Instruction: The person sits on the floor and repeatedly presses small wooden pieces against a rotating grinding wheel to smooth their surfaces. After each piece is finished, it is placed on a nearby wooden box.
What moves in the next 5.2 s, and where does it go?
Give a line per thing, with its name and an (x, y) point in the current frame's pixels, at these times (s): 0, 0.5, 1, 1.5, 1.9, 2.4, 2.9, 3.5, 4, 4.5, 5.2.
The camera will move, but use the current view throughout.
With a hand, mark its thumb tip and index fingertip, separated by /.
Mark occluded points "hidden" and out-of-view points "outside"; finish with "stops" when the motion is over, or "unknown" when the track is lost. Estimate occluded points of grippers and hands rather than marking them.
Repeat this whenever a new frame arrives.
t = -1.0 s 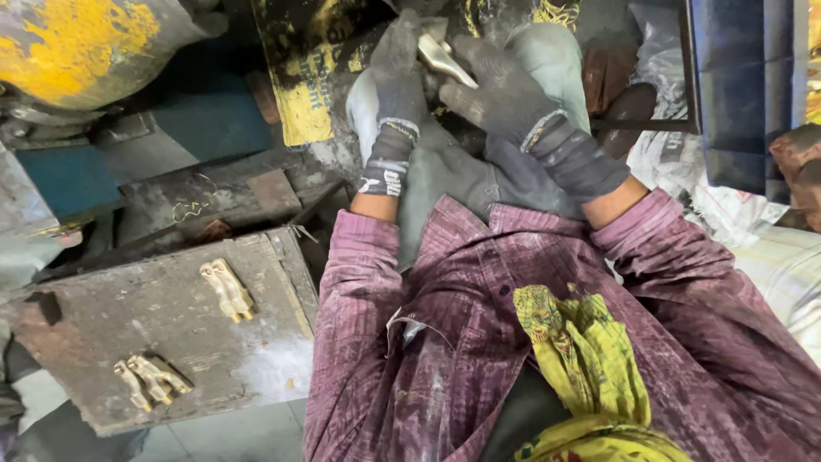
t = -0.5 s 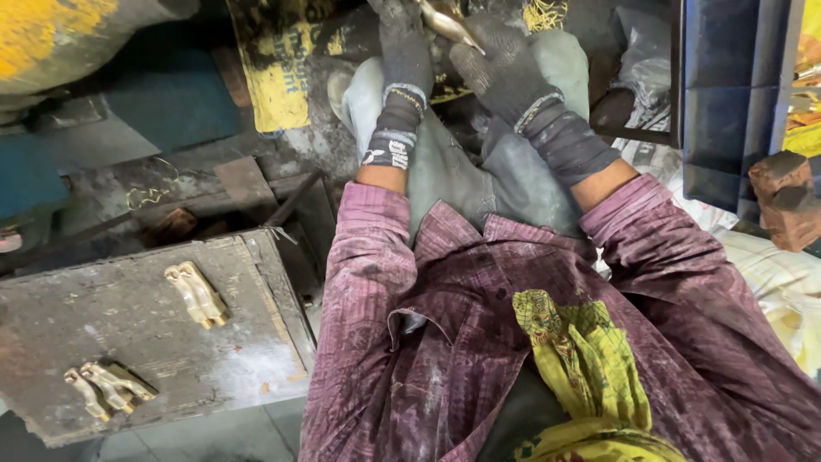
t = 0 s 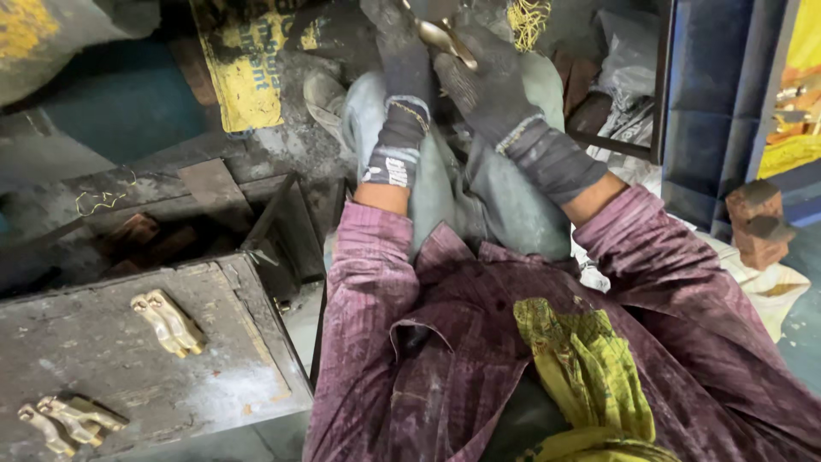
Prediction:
shiny brass lever handle: (443, 40) (458, 36) (431, 19) (440, 103) (444, 104) (442, 98) (422, 54) (426, 43) (431, 51) (438, 50) (435, 129)
left hand: (428, 31)/(428, 15) (442, 39)/(440, 22) (410, 10)/outside (375, 114)/(365, 73) (377, 116)/(366, 75) (377, 62)/(384, 39) (383, 10)/(401, 15) (417, 23)/(404, 19) (421, 40)/(414, 34) unknown
right hand: (440, 61)/(431, 28) (442, 50)/(440, 30) (429, 41)/(427, 23) (478, 135)/(474, 96) (483, 136)/(484, 97) (469, 157)/(460, 112) (455, 68)/(437, 75) (454, 36)/(434, 45) (446, 89)/(448, 56) (456, 81)/(438, 58) (494, 181)/(468, 152)

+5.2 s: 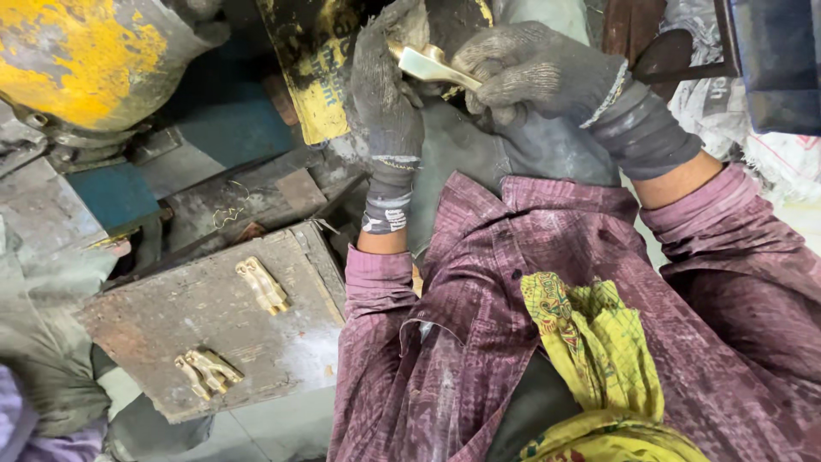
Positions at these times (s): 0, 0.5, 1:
shiny brass lever handle: (434, 68) (438, 66) (442, 30)
left hand: (392, 84)/(377, 40) (401, 66)/(389, 26) (409, 9)/outside
right hand: (482, 95)/(458, 76) (482, 100)/(455, 81) (456, 62)/(445, 31)

